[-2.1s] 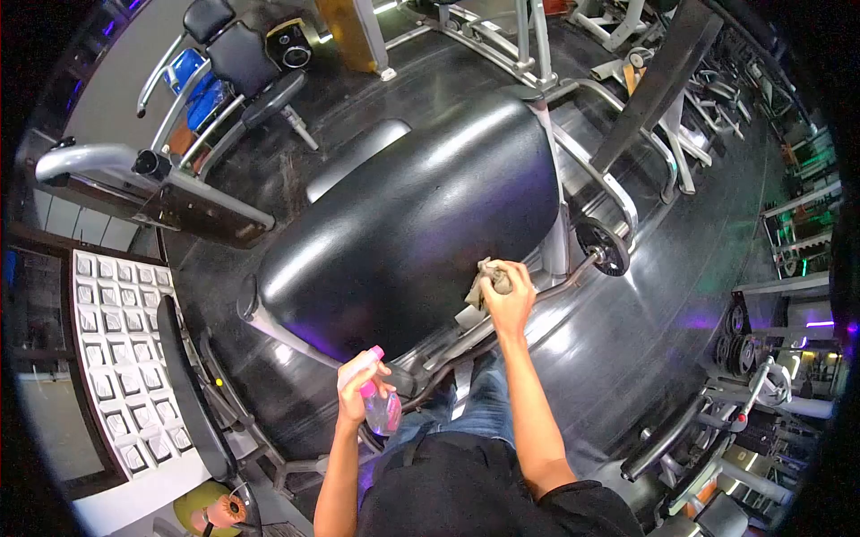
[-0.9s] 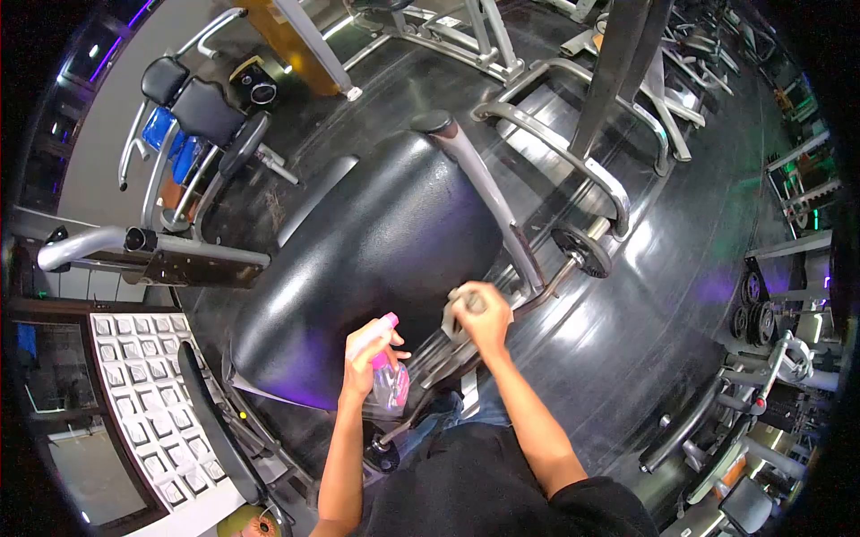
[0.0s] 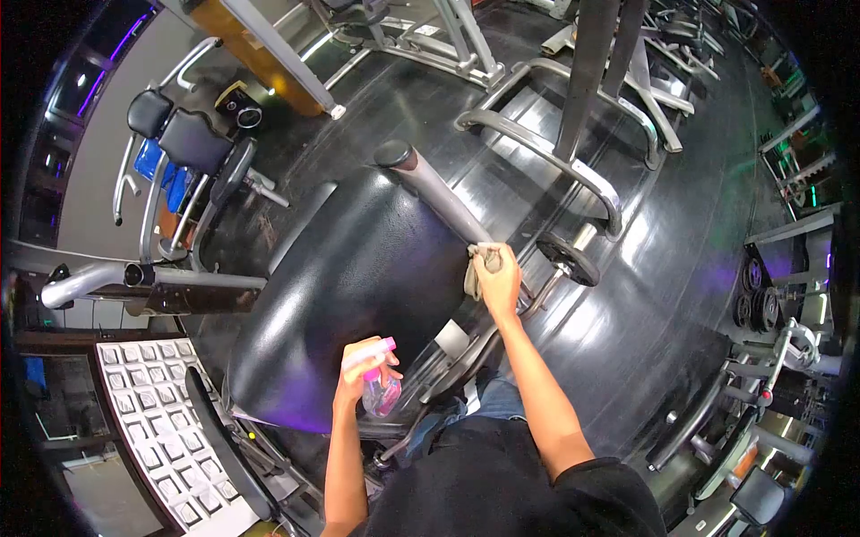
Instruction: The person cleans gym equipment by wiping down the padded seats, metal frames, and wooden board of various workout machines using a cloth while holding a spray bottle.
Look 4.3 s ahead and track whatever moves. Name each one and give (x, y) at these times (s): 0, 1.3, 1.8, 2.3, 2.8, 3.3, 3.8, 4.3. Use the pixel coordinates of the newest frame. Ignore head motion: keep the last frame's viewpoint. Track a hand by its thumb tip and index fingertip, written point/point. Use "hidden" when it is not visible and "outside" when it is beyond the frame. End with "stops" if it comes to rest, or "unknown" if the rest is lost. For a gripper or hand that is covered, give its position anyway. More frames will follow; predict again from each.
clear spray bottle with pink nozzle: (380, 384) (379, 399) (358, 453) (340, 478) (331, 490) (332, 492) (332, 491) (345, 480)
beige cleaning cloth: (480, 267) (432, 352) (415, 364) (415, 369) (383, 399) (352, 437) (390, 408) (399, 399)
left hand: (378, 354)/(391, 355) (377, 368)/(390, 365) (344, 425)/(357, 417) (324, 454)/(337, 446) (315, 470)/(327, 463) (315, 471)/(327, 465) (318, 468)/(331, 464) (334, 454)/(346, 448)
right hand: (478, 253)/(485, 246) (432, 341)/(442, 338) (413, 349)/(426, 348) (420, 351)/(428, 351) (388, 383)/(395, 378) (348, 430)/(354, 424) (389, 382)/(381, 382) (401, 369)/(392, 372)

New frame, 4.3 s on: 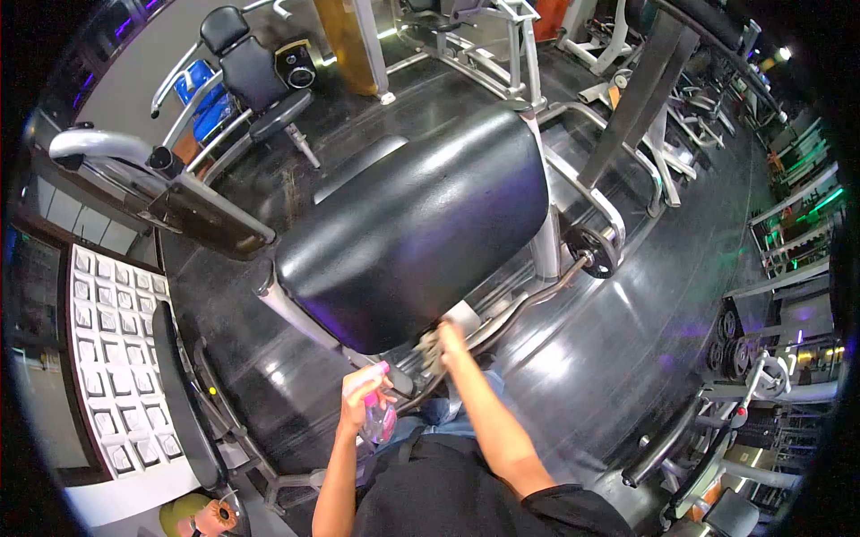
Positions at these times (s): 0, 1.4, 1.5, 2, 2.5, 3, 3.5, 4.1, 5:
clear spray bottle with pink nozzle: (378, 413) (490, 277) (490, 274) (485, 273) (487, 270) (484, 274) (495, 275) (514, 168) (519, 161)
beige cleaning cloth: (430, 346) (521, 261) (520, 259) (524, 260) (546, 186) (542, 242) (571, 249) (587, 148) (510, 111)
left hand: (375, 375)/(386, 373) (487, 238)/(493, 242) (488, 240)/(494, 244) (487, 245)/(489, 253) (489, 243)/(493, 254) (490, 242)/(496, 249) (500, 226)/(507, 223) (516, 106)/(516, 117) (509, 112)/(514, 123)
right hand: (440, 314)/(429, 316) (537, 229)/(530, 226) (535, 233)/(530, 231) (532, 238)/(526, 233) (542, 179)/(538, 176) (548, 226)/(546, 223) (589, 221)/(578, 217) (584, 134)/(576, 126) (501, 108)/(495, 107)

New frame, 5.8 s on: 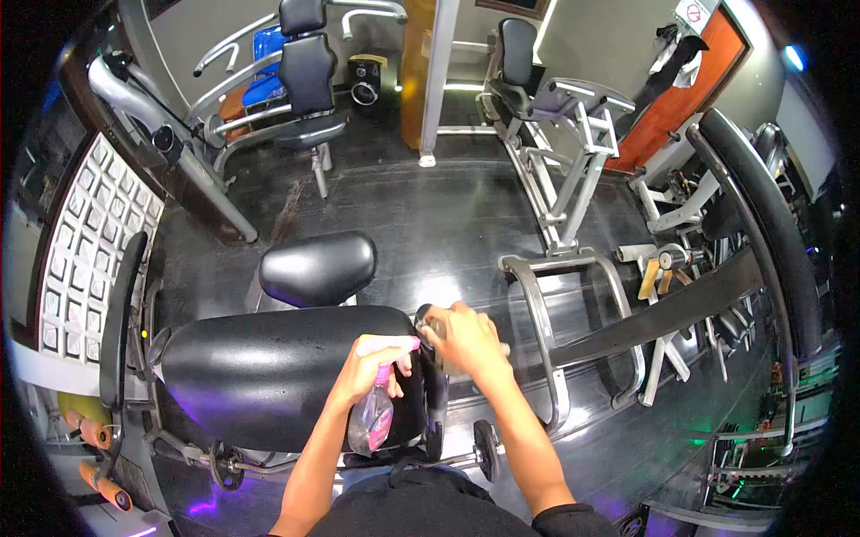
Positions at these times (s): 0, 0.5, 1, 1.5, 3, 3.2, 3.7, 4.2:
clear spray bottle with pink nozzle: (372, 407) (371, 405) (376, 409) (373, 444) (372, 446) (372, 444) (373, 445) (367, 454)
beige cleaning cloth: (437, 329) (438, 331) (437, 345) (441, 406) (434, 425) (433, 419) (449, 404) (427, 445)
left hand: (402, 345)/(413, 349) (400, 345)/(418, 345) (397, 347)/(415, 342) (394, 409)/(410, 401) (391, 411)/(407, 405) (391, 410)/(406, 404) (390, 409)/(405, 400) (389, 423)/(404, 417)
right hand: (426, 330)/(431, 318) (421, 303)/(427, 296) (428, 342)/(431, 327) (432, 400)/(436, 388) (430, 422)/(429, 413) (429, 418)/(429, 409) (445, 400)/(452, 391) (443, 435)/(443, 430)

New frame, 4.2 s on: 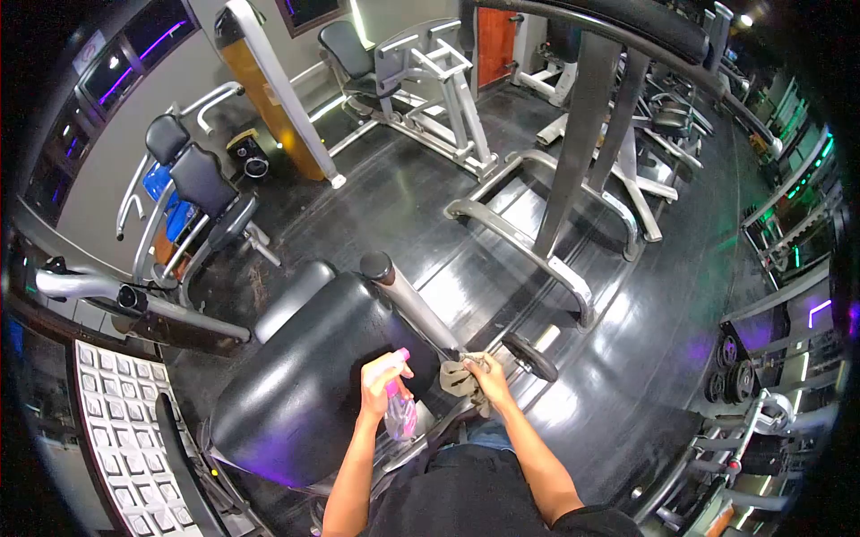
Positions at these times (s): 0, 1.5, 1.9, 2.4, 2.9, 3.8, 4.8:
clear spray bottle with pink nozzle: (399, 404) (399, 432) stops
beige cleaning cloth: (460, 377) (426, 370) (422, 354) (437, 374) (450, 375) (436, 382) (445, 385)
left hand: (395, 363)/(408, 354) (403, 418)/(404, 421) stops
right hand: (466, 359)/(465, 356) (436, 359)/(431, 350) (433, 341)/(427, 332) (456, 365)/(457, 369) (467, 370)/(473, 377) (460, 372)/(455, 366) (464, 380)/(466, 380)

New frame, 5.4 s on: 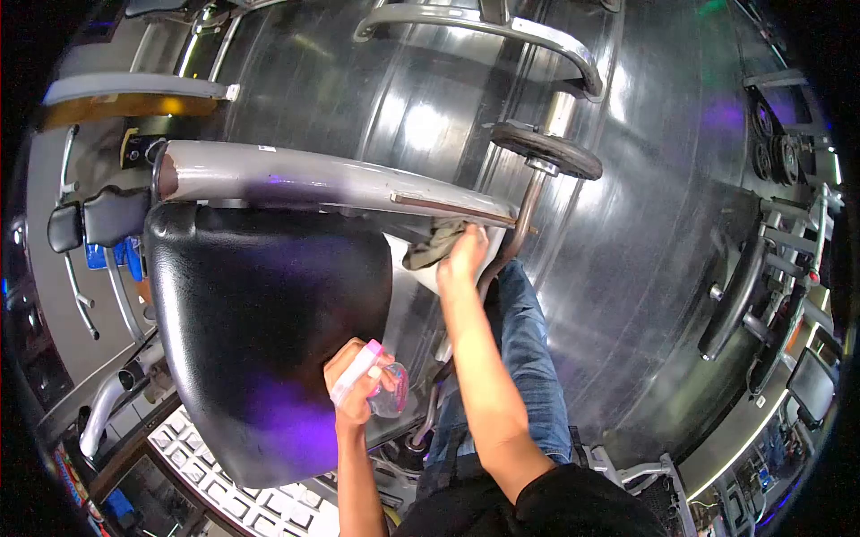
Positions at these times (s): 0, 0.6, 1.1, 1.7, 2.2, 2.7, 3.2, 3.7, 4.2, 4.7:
clear spray bottle with pink nozzle: (384, 383) (380, 392) (383, 394) (391, 371) (259, 270) (254, 274) (245, 275) (227, 272) (233, 275) (238, 271)
beige cleaning cloth: (434, 244) (466, 242) (551, 286) (483, 197) (240, 126) (296, 146) (282, 151) (256, 147) (248, 143) (295, 151)
left hand: (375, 367)/(385, 358) (378, 360)/(388, 358) (379, 344)/(392, 337) (338, 311)/(351, 290) (159, 221)/(184, 199) (174, 215)/(199, 196) (178, 216)/(209, 207) (170, 215)/(198, 207) (170, 220)/(199, 209) (157, 216)/(196, 210)
right hand: (469, 220)/(472, 215) (479, 217)/(460, 214) (594, 235)/(541, 233) (467, 170)/(437, 143) (212, 137)/(209, 125) (269, 144)/(274, 132) (254, 143)/(266, 135) (227, 145)/(233, 143) (222, 144)/(233, 135) (268, 151)/(276, 140)

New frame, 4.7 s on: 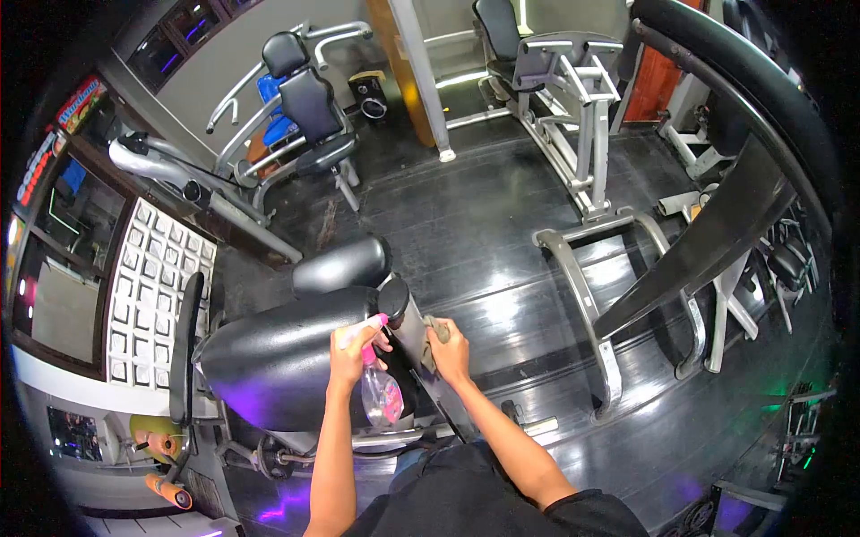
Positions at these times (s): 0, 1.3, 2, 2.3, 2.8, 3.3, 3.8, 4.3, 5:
clear spray bottle with pink nozzle: (380, 384) (404, 423) (408, 419) (411, 418) (418, 418) (427, 441) (431, 439) (437, 438) (439, 435)
beige cleaning cloth: (434, 338) (443, 352) (437, 332) (453, 375) (446, 379) (448, 389) (461, 410) (464, 408) (453, 376)
left hand: (375, 320)/(387, 332) (413, 384)/(418, 392) (415, 388)/(417, 396) (415, 386)/(417, 394) (427, 396)/(422, 404) (431, 422)/(433, 425) (435, 425)/(438, 429) (440, 424)/(442, 426) (437, 420)/(439, 421)
right hand: (427, 325)/(434, 319) (437, 341)/(442, 335) (426, 323)/(427, 318) (445, 360)/(447, 355) (442, 365)/(448, 356) (444, 379)/(451, 368) (456, 405)/(462, 395) (460, 397)/(463, 390) (447, 378)/(451, 372)

